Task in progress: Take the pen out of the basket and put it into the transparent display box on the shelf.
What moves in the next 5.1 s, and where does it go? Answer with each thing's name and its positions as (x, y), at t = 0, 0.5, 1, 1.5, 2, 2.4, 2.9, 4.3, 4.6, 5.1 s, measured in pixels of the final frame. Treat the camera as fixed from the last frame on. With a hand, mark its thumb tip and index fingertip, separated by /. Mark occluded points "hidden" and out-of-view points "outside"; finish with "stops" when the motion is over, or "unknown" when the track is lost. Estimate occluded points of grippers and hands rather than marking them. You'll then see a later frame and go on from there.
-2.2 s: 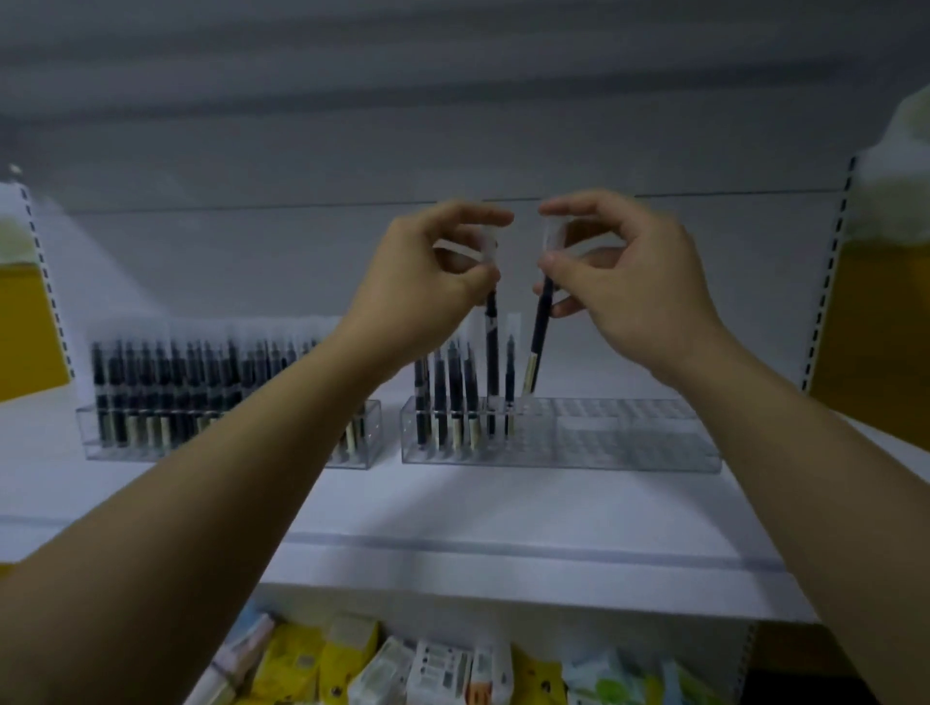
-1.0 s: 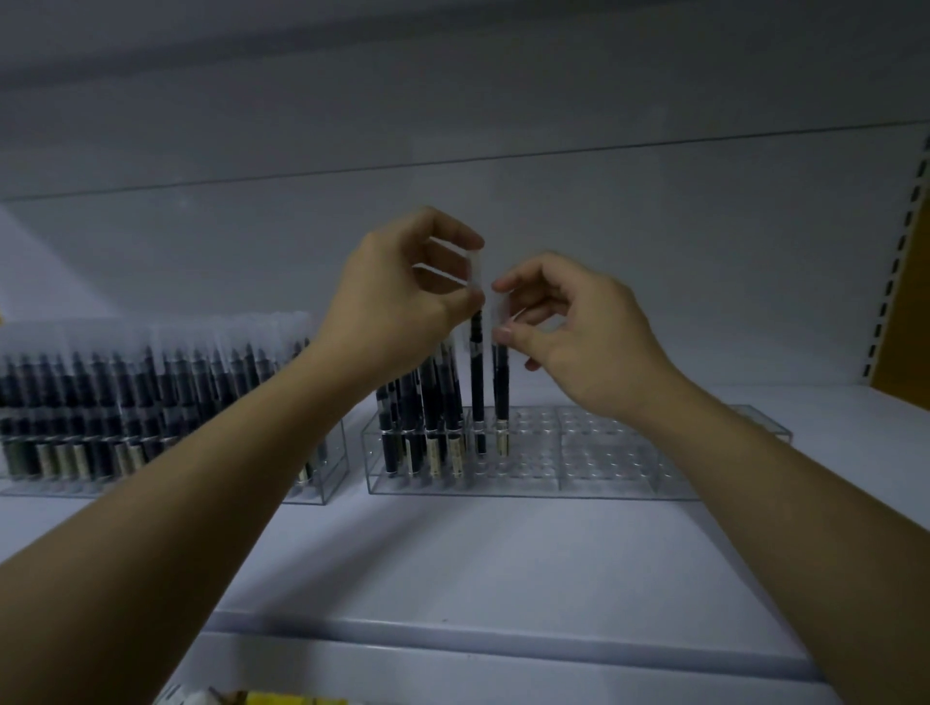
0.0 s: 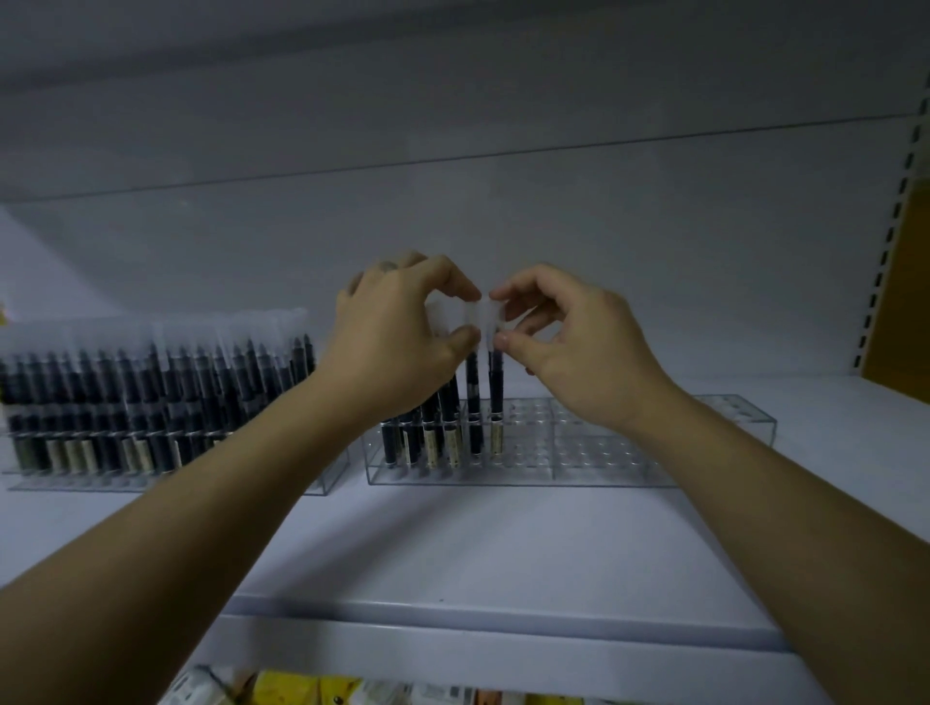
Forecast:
left hand: (485, 323)/(483, 289) (450, 376)/(447, 312) outside/(278, 682) outside outside outside outside outside outside outside
right hand: (489, 334)/(492, 298) (466, 388)/(470, 299) outside outside outside outside outside outside outside outside

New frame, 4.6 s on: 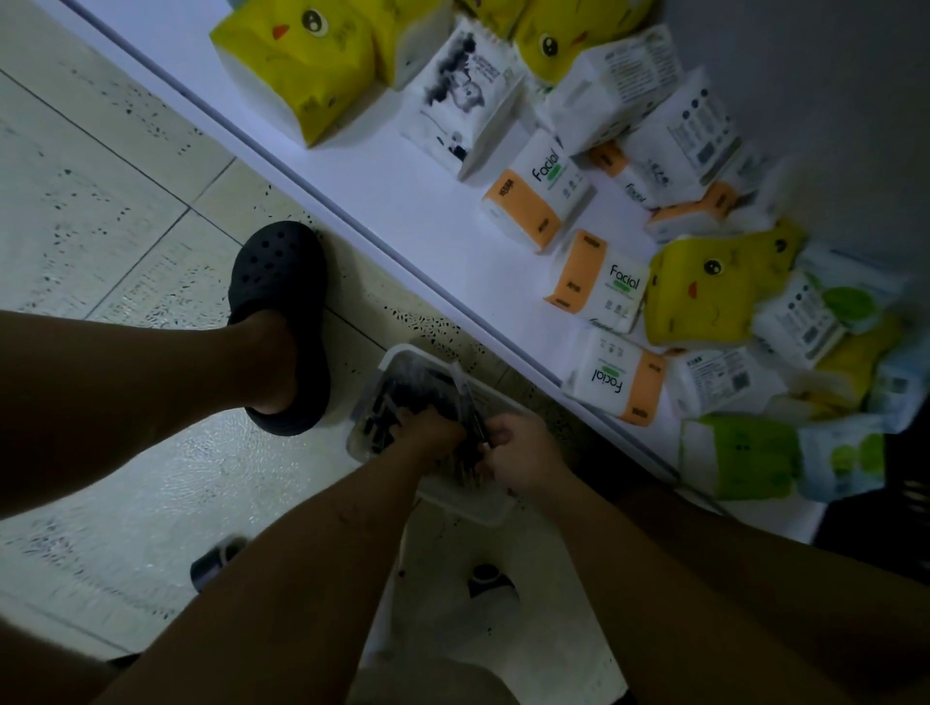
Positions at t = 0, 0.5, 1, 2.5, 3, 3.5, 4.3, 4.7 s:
black pen with clear cap: (472, 413) (472, 416) (536, 429) hidden hidden hidden hidden hidden
left hand: (469, 430)/(444, 410) (422, 425)/(426, 433) (465, 417)/(483, 352) unknown
right hand: (484, 450)/(477, 433) (473, 454)/(476, 446) (520, 483)/(521, 473) unknown

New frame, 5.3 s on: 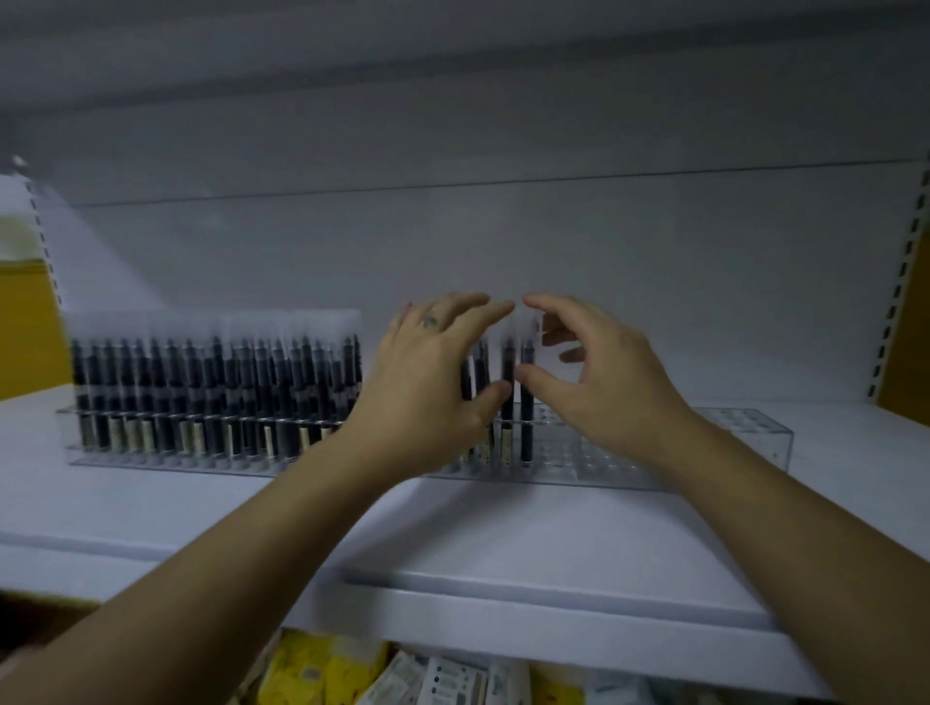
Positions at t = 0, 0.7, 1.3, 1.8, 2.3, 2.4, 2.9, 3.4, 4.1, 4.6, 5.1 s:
left hand: (512, 379)/(510, 293) (386, 646)/(396, 550) outside outside outside outside outside outside outside outside outside
right hand: (515, 366)/(521, 293) (416, 690)/(425, 569) outside outside outside outside outside outside outside outside outside

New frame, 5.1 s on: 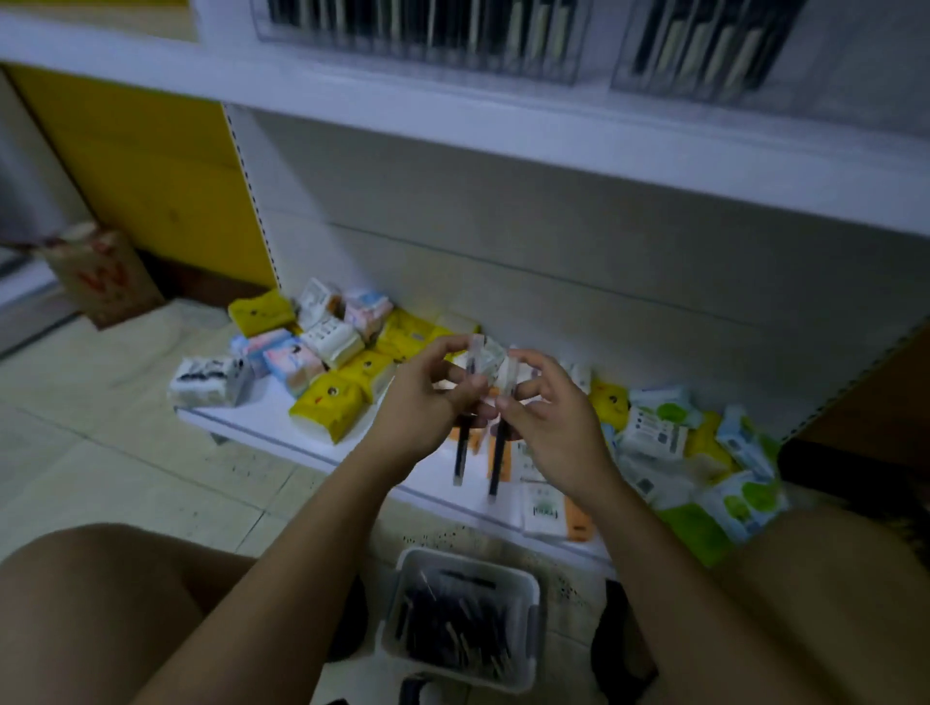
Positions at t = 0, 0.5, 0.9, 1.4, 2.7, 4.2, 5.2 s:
black pen with cream end: (466, 413) (582, 202) outside outside outside outside hidden
black pen with clear cap: (501, 429) (635, 238) outside outside outside outside outside
left hand: (481, 378)/(482, 346) (607, 143)/(657, 50) outside outside outside outside (510, 420)/(493, 373)
right hand: (498, 395)/(504, 354) (643, 194)/(690, 67) outside outside outside outside (509, 455)/(518, 394)

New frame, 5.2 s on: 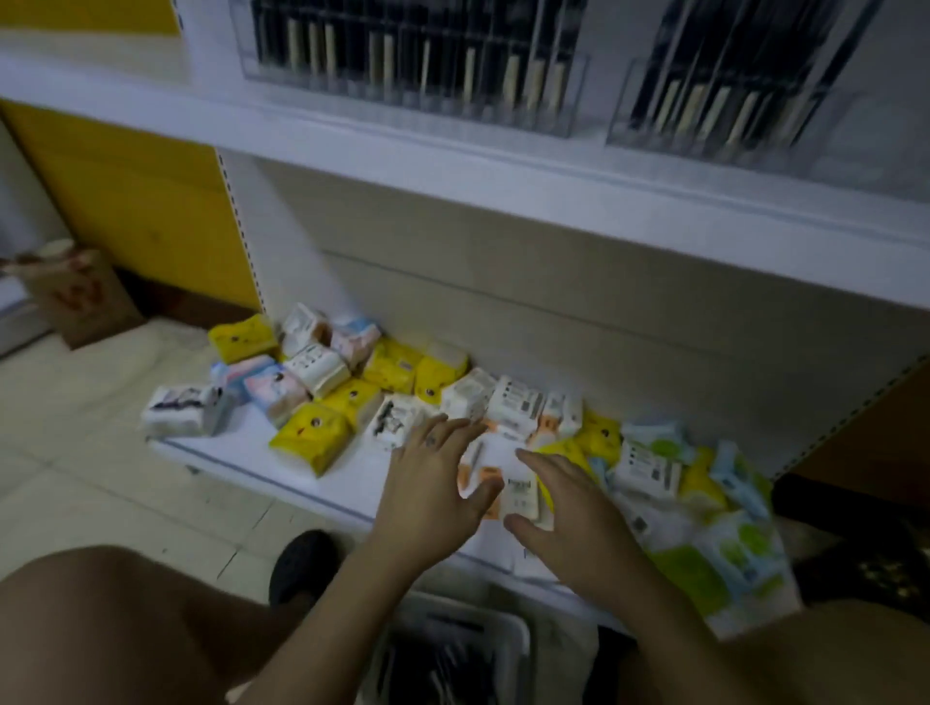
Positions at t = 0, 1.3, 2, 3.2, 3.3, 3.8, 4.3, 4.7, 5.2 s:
black pen with clear cap: hidden hidden hidden hidden hidden (421, 622) (462, 561) (527, 460) (812, 99)
black pen with clear cap: hidden hidden hidden (475, 652) (477, 655) (500, 616) (486, 544) (549, 469) (882, 100)
left hand: (504, 472)/(487, 419) (429, 662)/(424, 671) (410, 682)/(409, 698) (410, 641)/(417, 642) (408, 644)/(409, 644) (429, 617)/(426, 618) (477, 573)/(462, 494) (537, 410)/(547, 375) outside
right hand: (502, 509)/(512, 441) (451, 703)/(456, 703) (458, 679)/(457, 691) (478, 643)/(466, 647) (484, 645)/(471, 649) (493, 617)/(495, 591) (477, 552)/(488, 480) (540, 428)/(564, 383) (915, 12)/outside

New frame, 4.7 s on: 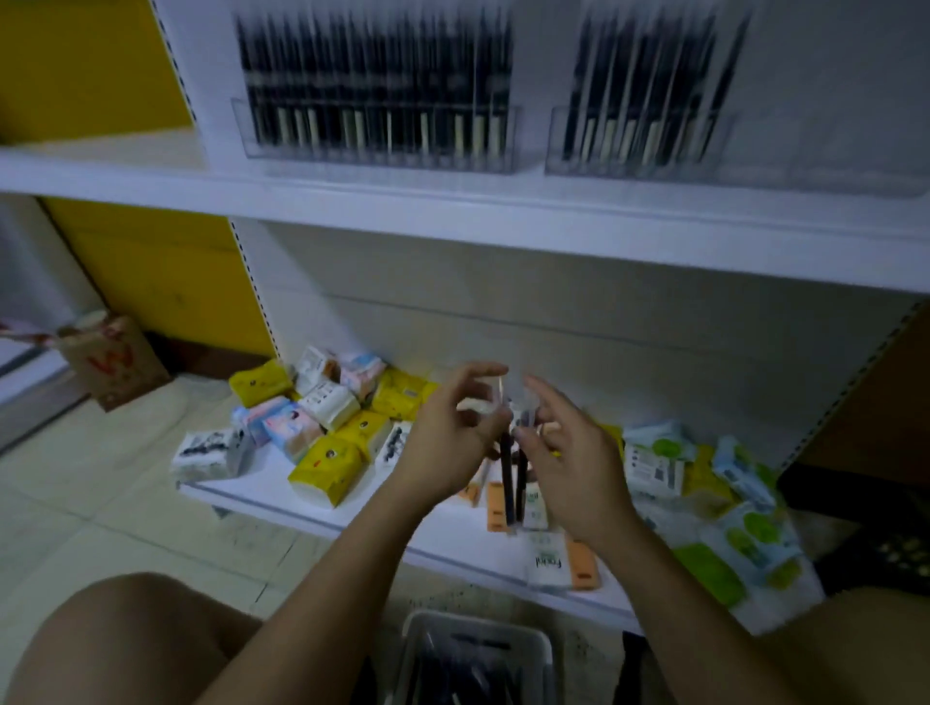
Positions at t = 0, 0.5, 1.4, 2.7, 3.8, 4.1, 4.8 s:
black pen with clear cap: (506, 454) (643, 139) outside (727, 48) hidden hidden hidden
black pen with clear cap: (523, 458) (691, 133) outside (749, 53) hidden hidden hidden
left hand: (508, 407)/(511, 375) (666, 56)/outside outside (734, 10)/outside (492, 583)/(477, 553) (455, 676)/(445, 678) (474, 673)/(468, 658)
right hand: (512, 423)/(520, 378) (699, 73)/outside outside (746, 9)/outside (503, 587)/(508, 544) (517, 657)/(516, 649) (497, 695)/(501, 704)

